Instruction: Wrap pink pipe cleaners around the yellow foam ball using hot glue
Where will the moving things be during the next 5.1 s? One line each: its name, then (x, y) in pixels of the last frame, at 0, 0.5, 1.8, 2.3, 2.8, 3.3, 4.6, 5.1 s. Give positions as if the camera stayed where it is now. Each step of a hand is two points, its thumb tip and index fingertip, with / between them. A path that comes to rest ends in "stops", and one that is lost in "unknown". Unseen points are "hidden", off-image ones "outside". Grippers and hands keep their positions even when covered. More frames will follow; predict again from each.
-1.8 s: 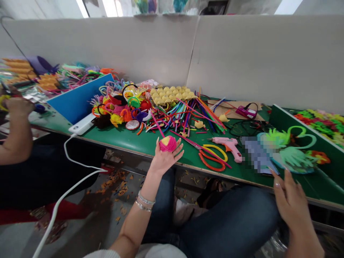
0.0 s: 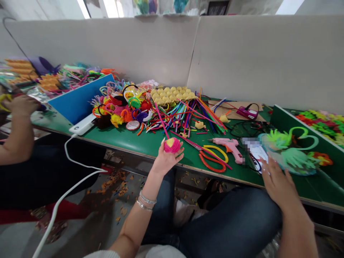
yellow foam ball wrapped in pink pipe cleaner: (172, 145) (186, 152) (177, 145) (174, 144) (167, 144) (166, 145) (183, 141) (184, 142)
loose pink pipe cleaner: (202, 149) (202, 149) (202, 149) (200, 153) (188, 121) hidden hidden hidden
left hand: (165, 139)/(177, 140) (193, 158)/(185, 147) (183, 149)/(177, 139) (179, 147)/(172, 138) (174, 146)/(165, 138) (172, 148)/(164, 139) (190, 145)/(183, 135) (190, 146)/(185, 137)
right hand: (264, 168)/(261, 159) (234, 166)/(231, 156) (215, 160)/(214, 153) (214, 163)/(217, 165) (220, 142)/(221, 143) (190, 114)/(191, 110) (226, 149)/(234, 146) (227, 148)/(231, 143)

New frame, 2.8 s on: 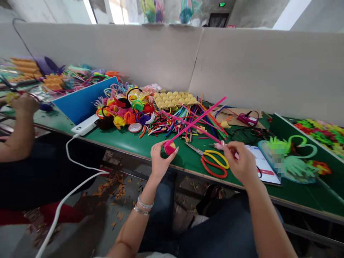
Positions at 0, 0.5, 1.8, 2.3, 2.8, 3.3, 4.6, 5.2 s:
yellow foam ball wrapped in pink pipe cleaner: (170, 148) (169, 149) (185, 145) stops
pink hot glue gun: (221, 148) hidden (230, 151) (232, 149) (235, 136) (209, 136) (204, 141) (207, 139)
left hand: (176, 151)/(168, 142) (174, 152)/(167, 143) (192, 150)/(185, 139) (193, 151)/(187, 141) (193, 151)/(185, 142) (194, 152)/(186, 141) stops
right hand: (222, 148)/(223, 149) (192, 119)/(193, 115) (227, 155)/(235, 153) (229, 154)/(232, 149) (231, 144)/(241, 141) (206, 144)/(215, 137) (209, 148)/(212, 139) (212, 147)/(216, 138)

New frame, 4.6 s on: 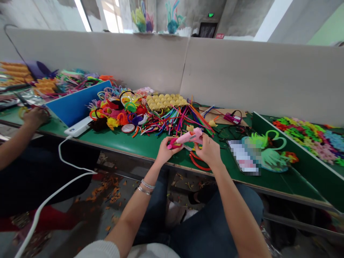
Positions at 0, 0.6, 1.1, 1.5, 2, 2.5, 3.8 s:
pink hot glue gun: (191, 137) (194, 135) (196, 134) (197, 133) (198, 133) stops
right hand: (196, 143)/(199, 135) (198, 142)/(202, 134) (201, 141)/(204, 133) (202, 140)/(206, 133) (202, 140)/(206, 132) (203, 140)/(206, 132) (205, 139)/(207, 134)

